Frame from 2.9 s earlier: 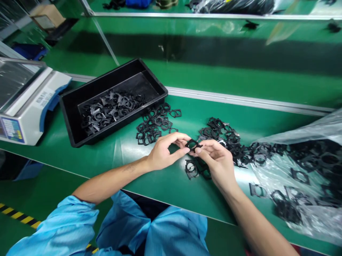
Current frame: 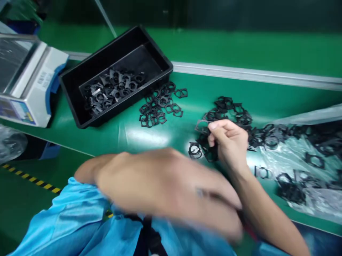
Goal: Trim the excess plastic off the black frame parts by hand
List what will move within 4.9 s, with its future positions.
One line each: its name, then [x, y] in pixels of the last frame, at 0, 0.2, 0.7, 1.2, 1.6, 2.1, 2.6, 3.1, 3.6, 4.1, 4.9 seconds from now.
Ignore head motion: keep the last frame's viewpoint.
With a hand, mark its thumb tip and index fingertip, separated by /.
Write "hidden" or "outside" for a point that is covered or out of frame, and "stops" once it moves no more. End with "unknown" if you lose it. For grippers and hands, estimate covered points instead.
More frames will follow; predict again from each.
small black plastic ring: [178, 113] [189, 113] [189, 117] [186, 128] [187, 118] [192, 130] [194, 131] [194, 132] [195, 132] [194, 133] [197, 127]
black plastic frame part: [203, 127] [206, 126] [203, 128] [207, 119] [205, 119] [197, 130] [199, 130] [199, 131] [199, 131] [198, 132] [201, 127]
left hand: [218, 200]/[231, 198] [201, 123]/[193, 118] [193, 120]/[187, 120] [188, 129]/[185, 126] [186, 116]/[189, 118] [193, 123]/[196, 125] [195, 126]/[197, 127] [195, 126]/[196, 126] [195, 127]/[196, 129] [194, 127]/[195, 129] [196, 126]/[192, 124]
right hand: [209, 120]/[212, 129] [211, 120]/[214, 129] [208, 122]/[210, 130] [210, 121]/[212, 121] [209, 122]/[210, 120] [199, 131]/[201, 130] [201, 128]/[204, 129] [201, 130]/[204, 129] [201, 129]/[205, 130] [199, 131]/[202, 130] [202, 131]/[203, 129]

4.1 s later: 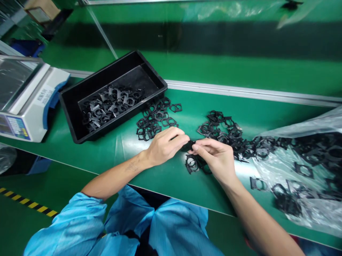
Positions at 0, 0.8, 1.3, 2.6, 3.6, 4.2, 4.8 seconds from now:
right hand: [191, 145]/[193, 144] [194, 145]/[195, 142] [193, 143]/[193, 144] [191, 148]/[195, 136] [199, 144]/[196, 143] stops

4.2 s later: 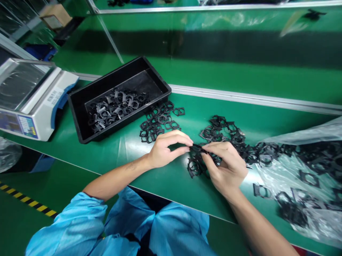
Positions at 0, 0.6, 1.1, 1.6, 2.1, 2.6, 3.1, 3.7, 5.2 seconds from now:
right hand: [203, 149]/[199, 149] [202, 150]/[199, 149] [201, 151]/[200, 149] [203, 150]/[201, 149] [199, 150]/[200, 151] [195, 150]/[201, 151] [197, 148]/[200, 149] [198, 146]/[201, 150] [194, 150]/[200, 154]

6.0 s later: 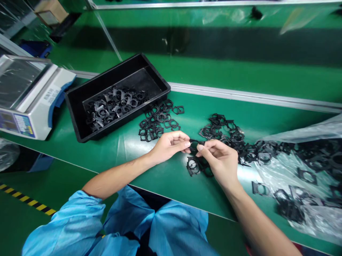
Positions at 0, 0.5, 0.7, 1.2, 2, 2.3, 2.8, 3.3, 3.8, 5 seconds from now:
left hand: [195, 142]/[189, 142] [194, 148]/[196, 141] [196, 150]/[195, 146] [194, 142]/[187, 140] [193, 145]/[190, 141] [194, 147]/[192, 143] [194, 147]/[193, 143] [193, 150]/[190, 149] [194, 145]/[192, 143] [195, 145]/[191, 143]
right hand: [195, 143]/[202, 150] [193, 146]/[190, 145] [194, 146]/[199, 142] [194, 146]/[194, 149] [196, 146]/[197, 154] [196, 146]/[197, 156] [197, 146]/[198, 157] [198, 145]/[198, 155] [195, 144]/[197, 154] [196, 145]/[197, 144]

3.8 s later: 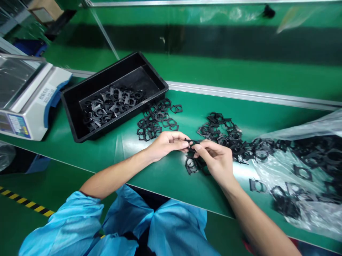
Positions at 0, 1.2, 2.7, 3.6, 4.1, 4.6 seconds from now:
left hand: [192, 143]/[191, 142] [193, 143]/[189, 141] [190, 142]/[188, 138] [159, 109]/[163, 106] [162, 119]/[170, 117] [169, 119]/[168, 119]
right hand: [193, 142]/[195, 152] [194, 143]/[195, 142] [190, 151]/[190, 140] [203, 133]/[199, 129] [202, 132]/[200, 129] [197, 131]/[199, 135]

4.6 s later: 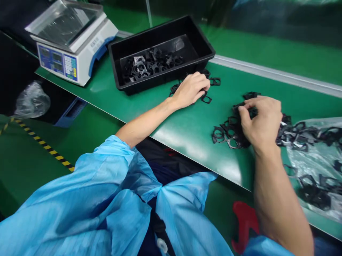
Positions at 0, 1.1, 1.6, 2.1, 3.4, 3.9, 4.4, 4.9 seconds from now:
small black plastic ring: hidden [219, 100] [225, 108] [231, 117] [231, 118] [234, 118] [233, 119] [238, 116]
black plastic frame part: hidden [232, 114] [232, 120] [234, 117] [234, 120] [237, 119] [236, 120] [241, 118]
left hand: [207, 92]/[205, 93] [223, 95]/[223, 98] [226, 117]/[222, 122] [225, 111]/[215, 117] [233, 112]/[231, 115] [231, 114]/[232, 116] [231, 114]/[231, 116] [233, 117]/[237, 115]
right hand: [237, 106]/[239, 110] [229, 110]/[229, 110] [228, 116]/[230, 115] unknown

